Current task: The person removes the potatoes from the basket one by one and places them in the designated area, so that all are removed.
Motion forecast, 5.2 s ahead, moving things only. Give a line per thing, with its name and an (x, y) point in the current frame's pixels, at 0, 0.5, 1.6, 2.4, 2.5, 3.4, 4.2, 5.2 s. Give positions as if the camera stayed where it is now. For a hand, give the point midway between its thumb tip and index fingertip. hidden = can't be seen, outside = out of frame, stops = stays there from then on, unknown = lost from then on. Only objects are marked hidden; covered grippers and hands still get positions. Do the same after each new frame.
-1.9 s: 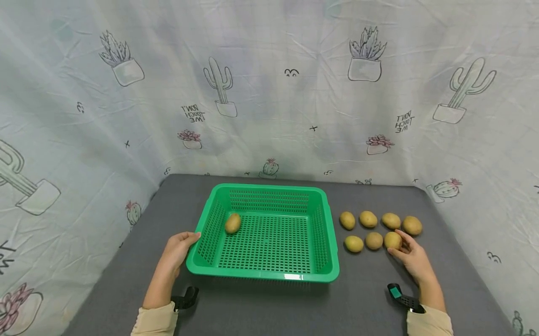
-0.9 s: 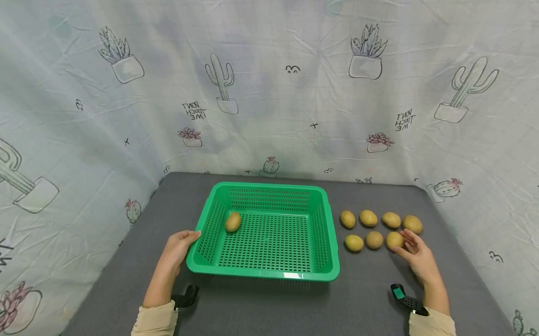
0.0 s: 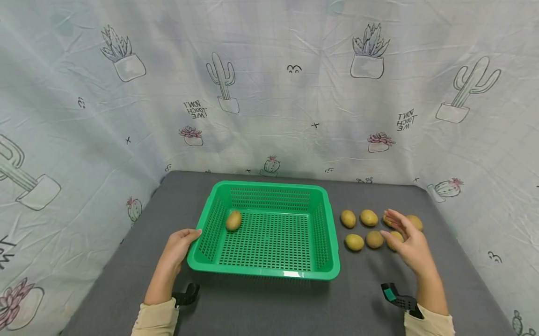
right hand: (384, 223) (360, 218) (273, 193) (232, 194) (231, 195) (233, 213) (230, 218) (224, 221)

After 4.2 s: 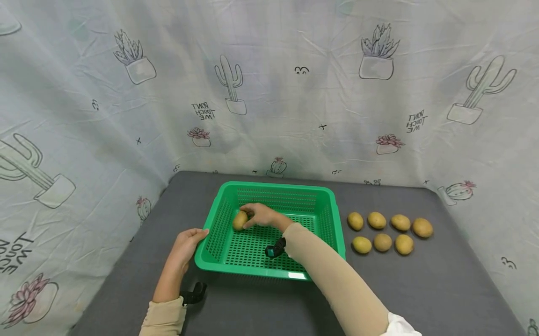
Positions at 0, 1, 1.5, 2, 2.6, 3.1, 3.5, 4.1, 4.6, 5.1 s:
oval yellow-brown potato: (240, 220) (238, 221) (240, 219) (242, 211) (241, 202) (249, 195) (258, 191) (278, 187) (311, 186) (342, 198)
right hand: (237, 219) (231, 222) (233, 219) (236, 212) (234, 202) (242, 193) (250, 190) (272, 185) (307, 184) (340, 196)

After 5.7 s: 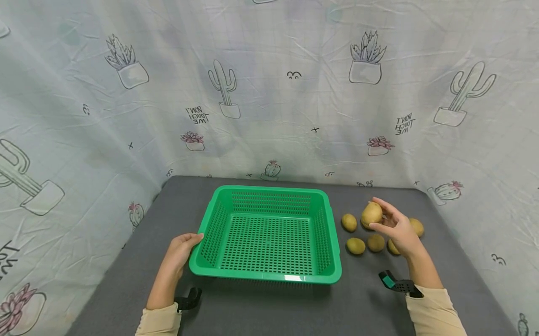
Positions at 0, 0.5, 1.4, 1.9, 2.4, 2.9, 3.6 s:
oval yellow-brown potato: (371, 216) (401, 233) (418, 249) (419, 249) stops
right hand: (371, 212) (400, 229) (419, 247) (421, 247) (423, 248) (423, 248) (432, 247)

